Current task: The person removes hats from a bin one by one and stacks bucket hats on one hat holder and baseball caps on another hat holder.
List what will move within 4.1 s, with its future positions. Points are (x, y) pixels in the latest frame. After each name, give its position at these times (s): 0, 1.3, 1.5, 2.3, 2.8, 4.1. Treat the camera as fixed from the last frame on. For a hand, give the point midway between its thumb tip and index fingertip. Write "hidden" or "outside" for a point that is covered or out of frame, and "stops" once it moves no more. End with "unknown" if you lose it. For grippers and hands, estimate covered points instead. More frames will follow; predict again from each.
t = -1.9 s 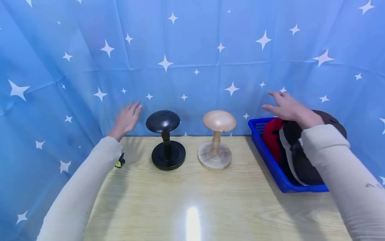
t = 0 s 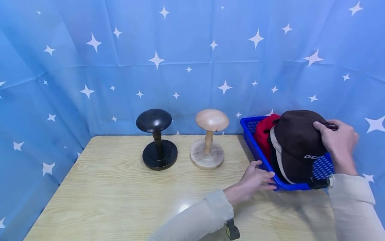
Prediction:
brown baseball cap: (302, 143) (300, 139) (311, 133) (287, 119) (248, 122) (213, 130)
left hand: (274, 167) (267, 163) (267, 162) (253, 136) (236, 115) (198, 117)
right hand: (328, 121) (338, 109) (354, 100) (336, 83) (294, 95) (240, 117)

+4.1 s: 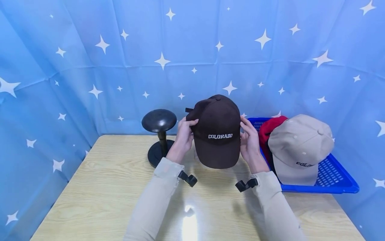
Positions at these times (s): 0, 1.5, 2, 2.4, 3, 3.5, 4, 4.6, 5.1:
brown baseball cap: (217, 131) (218, 140) (213, 142) stops
beige baseball cap: (300, 149) (300, 149) (300, 149) (300, 149) (297, 148) (298, 149) (297, 149) (302, 145) (303, 135)
left hand: (203, 118) (202, 145) (196, 140) (214, 144) (264, 165) (272, 168) (272, 167) (272, 166) (277, 148)
right hand: (245, 118) (239, 138) (245, 136) (267, 128) (322, 123) (328, 130) (329, 130) (340, 114) (347, 100)

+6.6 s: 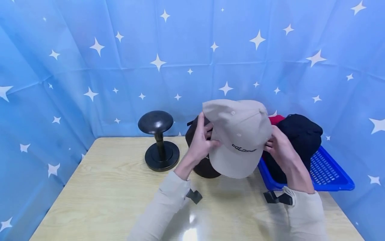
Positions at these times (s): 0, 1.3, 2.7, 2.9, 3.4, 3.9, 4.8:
beige baseball cap: (237, 137) (215, 127) (211, 144) stops
left hand: (221, 127) (197, 127) (197, 145) (196, 146) (195, 146) (195, 149) (195, 152)
right hand: (271, 127) (244, 117) (235, 150) stops

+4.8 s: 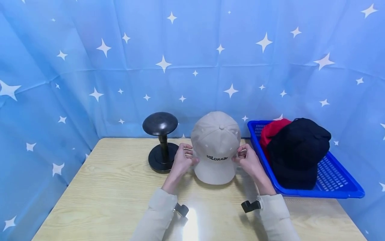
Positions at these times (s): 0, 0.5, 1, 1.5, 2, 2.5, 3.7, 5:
black baseball cap: (298, 153) (298, 153) (298, 153) (294, 152) (296, 153) (301, 146) (233, 119) (218, 126)
left hand: (199, 154) (198, 153) (233, 164) (257, 174) (268, 182) (264, 177) (226, 140) (203, 136)
right hand: (240, 156) (245, 149) (302, 125) (314, 131) (323, 130) (334, 112) (257, 89) (242, 137)

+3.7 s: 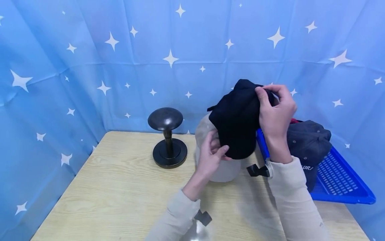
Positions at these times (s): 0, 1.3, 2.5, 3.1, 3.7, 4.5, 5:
black baseball cap: (239, 118) (223, 125) (222, 140) stops
left hand: (231, 138) (208, 134) (206, 154) (205, 156) (204, 158) stops
right hand: (266, 87) (248, 136) (246, 155) (247, 156) (244, 158) stops

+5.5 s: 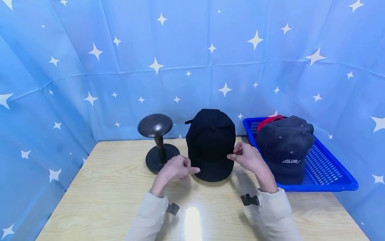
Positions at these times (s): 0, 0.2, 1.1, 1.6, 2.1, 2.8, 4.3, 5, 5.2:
navy gray baseball cap: (286, 149) (286, 149) (285, 151) (287, 151) (298, 144) (284, 140) (212, 137) (213, 144) (212, 146)
left hand: (198, 173) (209, 183) (273, 175) (271, 172) (270, 172) (263, 165) (203, 150) (202, 159) (201, 161)
right hand: (237, 154) (245, 147) (310, 134) (317, 132) (338, 124) (333, 122) (237, 149) (234, 159) (234, 160)

